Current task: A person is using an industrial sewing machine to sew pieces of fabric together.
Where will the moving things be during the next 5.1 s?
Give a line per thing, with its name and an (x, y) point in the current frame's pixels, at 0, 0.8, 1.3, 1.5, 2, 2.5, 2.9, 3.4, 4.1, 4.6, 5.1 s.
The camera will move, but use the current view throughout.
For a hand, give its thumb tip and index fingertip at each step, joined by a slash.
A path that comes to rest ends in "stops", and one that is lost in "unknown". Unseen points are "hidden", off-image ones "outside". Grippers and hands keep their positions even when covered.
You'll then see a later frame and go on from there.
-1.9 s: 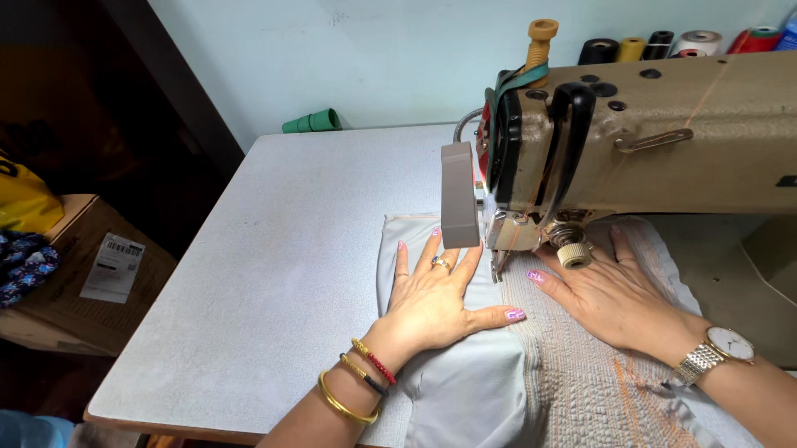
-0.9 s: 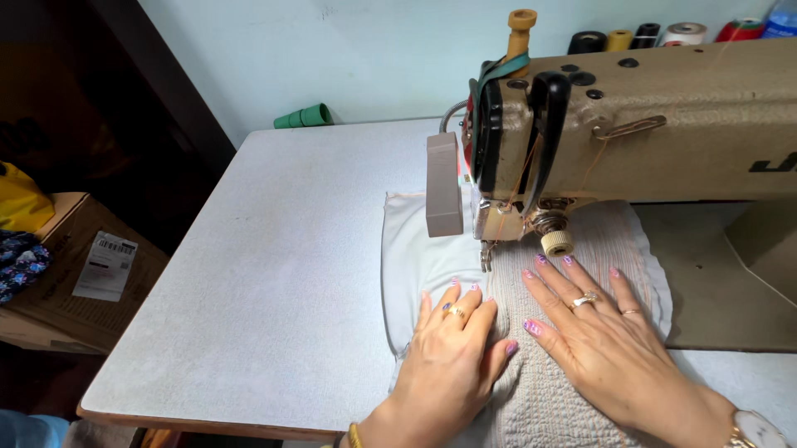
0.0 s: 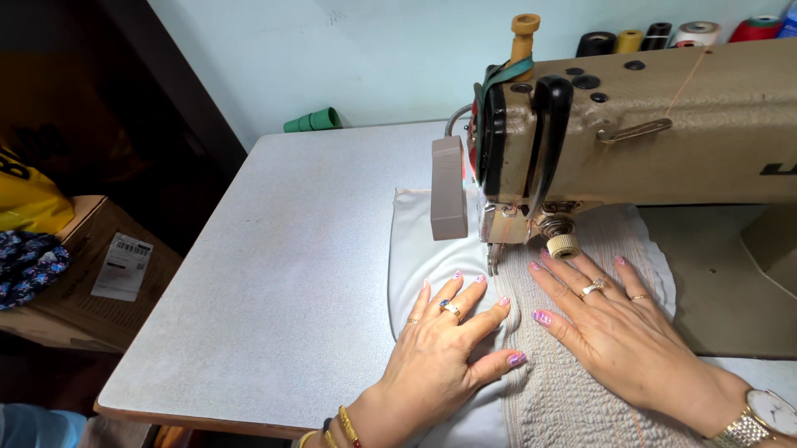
grey fabric garment with smocked panel: (529, 352) (521, 348) (518, 341) (518, 333) (516, 325) (514, 313) (511, 302) (518, 310) (517, 303) (516, 299) (522, 296)
left hand: (517, 361)/(508, 307) (513, 340)/(475, 262) (498, 333)/(474, 247) (490, 323)/(476, 238) (484, 308)/(486, 228) (485, 285)/(493, 217) (491, 261)/(475, 208) (509, 344)/(487, 327) (509, 338)/(486, 293) (498, 321)/(484, 273) (519, 348)/(510, 308)
right hand: (546, 325)/(533, 271) (542, 295)/(529, 251) (540, 290)/(530, 249) (537, 285)/(530, 245) (532, 273)/(525, 239) (529, 250)/(522, 220) (530, 235)/(543, 236) (547, 321)/(541, 265) (544, 295)/(537, 245) (537, 276)/(530, 236) (536, 269)/(529, 233)

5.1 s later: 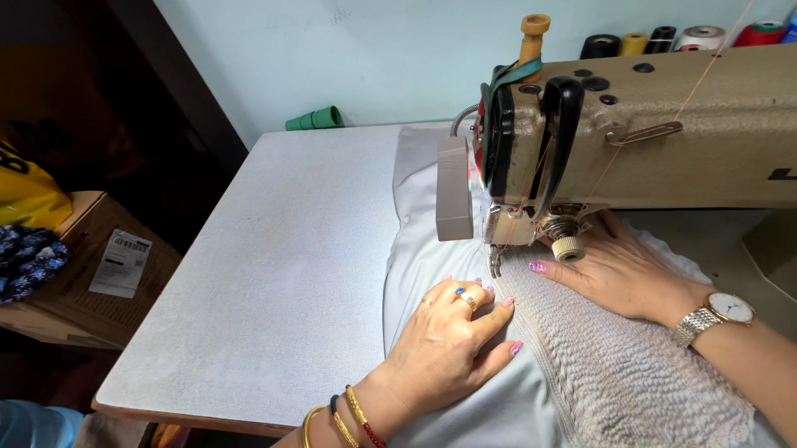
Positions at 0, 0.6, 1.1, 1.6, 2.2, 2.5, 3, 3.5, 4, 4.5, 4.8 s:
grey fabric garment with smocked panel: (523, 296) (522, 293) (519, 290) (514, 287) (516, 283) (516, 279) (514, 262) (507, 253) (501, 245) (485, 233) (478, 224)
left hand: (519, 348)/(511, 308) (496, 343)/(499, 310) (481, 330)/(487, 299) (479, 317)/(483, 283) (503, 379)/(501, 319) (498, 369)/(494, 316) (484, 334)/(482, 293) (477, 300)/(481, 266) (474, 273)/(482, 244) (474, 250)/(470, 232) (469, 232)/(467, 218)
right hand: (537, 270)/(530, 234) (544, 271)/(572, 285) (540, 263)/(534, 222) (537, 251)/(533, 219) (547, 331)/(537, 274) (546, 323)/(536, 269) (536, 292)/(531, 246) (527, 268)/(525, 237) (518, 241)/(523, 196) (515, 220)/(524, 206) (516, 221)/(525, 212)

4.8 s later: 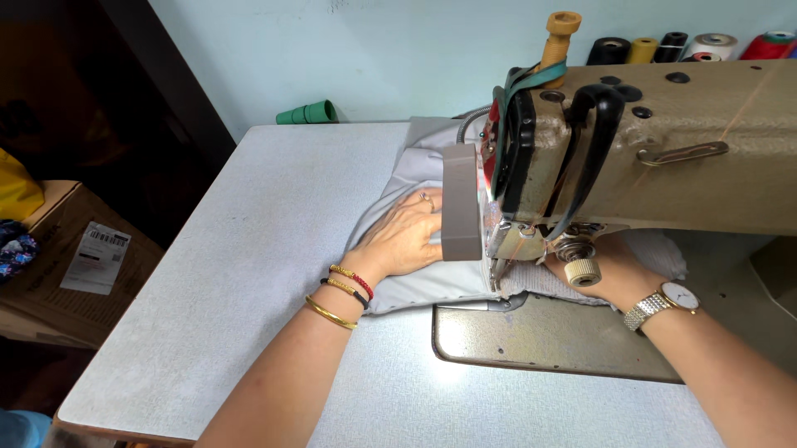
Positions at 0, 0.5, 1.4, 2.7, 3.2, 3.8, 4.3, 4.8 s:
grey fabric garment with smocked panel: (479, 236) (451, 227) (411, 365) (489, 379) (492, 373) (493, 360) (491, 346) (489, 355)
left hand: (470, 245)/(467, 229) (439, 221)/(424, 196) (505, 437)/(474, 440) (515, 414)/(486, 307) (516, 374)/(481, 280) (518, 333)/(477, 256) (516, 301)/(480, 233) (497, 343)/(471, 267)
right hand: (521, 236)/(530, 225) (552, 254)/(569, 259) (550, 340)/(534, 303) (548, 332)/(536, 274) (546, 305)/(537, 259) (542, 277)/(530, 241) (531, 245)/(524, 220) (547, 303)/(531, 271)

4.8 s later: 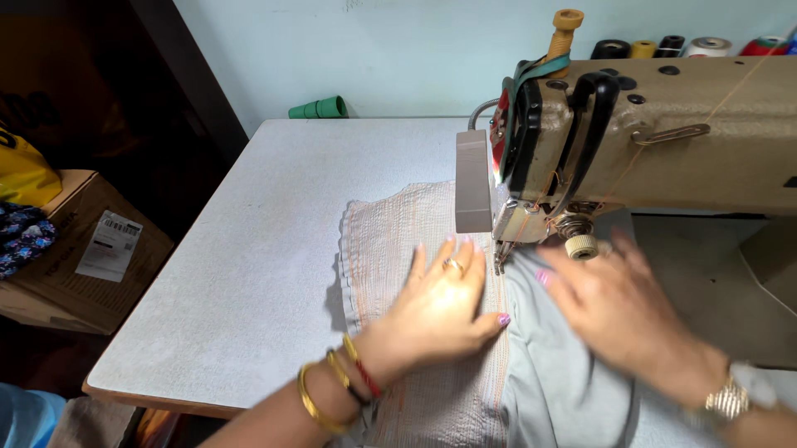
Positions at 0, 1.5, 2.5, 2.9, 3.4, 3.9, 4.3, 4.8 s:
grey fabric garment with smocked panel: (494, 330) (501, 323) (501, 315) (506, 305) (506, 298) (504, 288) (500, 282) (500, 276)
left hand: (502, 317)/(478, 248) (517, 309)/(476, 244) (511, 358)/(483, 289) (502, 375)/(507, 337) (499, 373)/(517, 339) (496, 348)/(511, 311) (489, 334)/(505, 300) (486, 317)/(505, 289)
right hand: (549, 282)/(535, 253) (549, 285)/(535, 250) (535, 330)/(524, 276) (546, 315)/(531, 263) (542, 284)/(524, 241) (540, 268)/(522, 236) (539, 260)/(527, 236) (534, 249)/(521, 221)

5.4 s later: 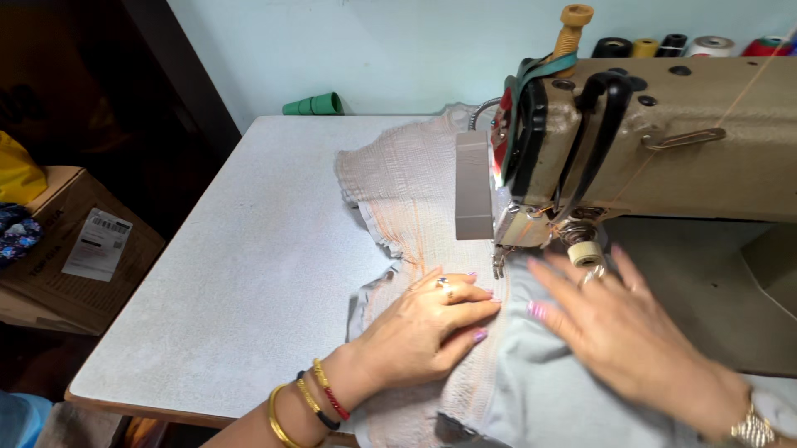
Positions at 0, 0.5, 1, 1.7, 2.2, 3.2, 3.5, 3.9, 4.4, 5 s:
grey fabric garment with smocked panel: (496, 281) (498, 281) (498, 275) (491, 260) (480, 249) (475, 244) (472, 241) (471, 234) (455, 219) (372, 257)
left hand: (482, 335)/(500, 310) (459, 324)/(491, 314) (473, 335)/(495, 308) (483, 326)/(505, 303) (485, 335)/(510, 320) (486, 321)/(499, 311) (482, 310)/(494, 301) (475, 303)/(488, 293) (440, 220)/(451, 189) (408, 312)/(356, 265)
right hand: (538, 315)/(529, 264) (537, 340)/(528, 281) (548, 321)/(532, 266) (543, 273)/(520, 238) (541, 254)/(532, 230) (554, 241)/(554, 229) (562, 249)/(566, 240) (574, 254)/(581, 250) (597, 235)/(609, 254) (554, 265)/(571, 264)

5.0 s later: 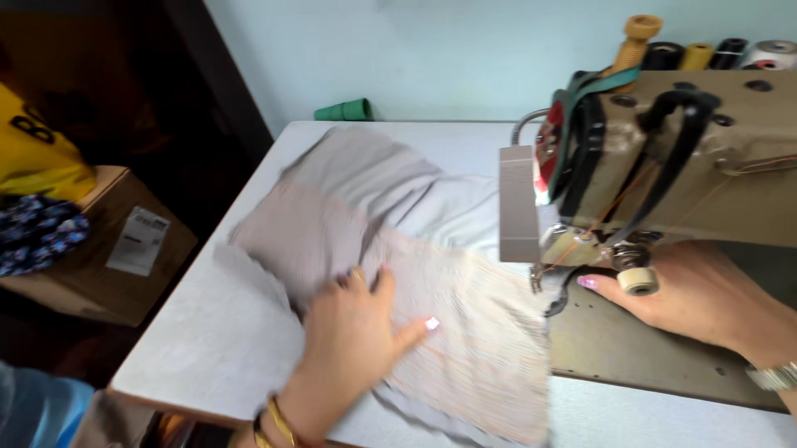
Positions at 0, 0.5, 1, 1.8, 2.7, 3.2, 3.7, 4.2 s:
grey fabric garment with smocked panel: (398, 268) (451, 365) (531, 386) (559, 389) (572, 398) (574, 390) (567, 387) (567, 387)
left hand: (434, 326)/(382, 275) outside (519, 437)/(523, 345) outside/(547, 366) outside/(545, 337) outside/(553, 345) outside/(549, 337) outside/(545, 336)
right hand: (590, 284)/(608, 283) (585, 345)/(571, 305) (542, 376)/(557, 308) (577, 365)/(559, 303) (592, 378)/(566, 313) stops

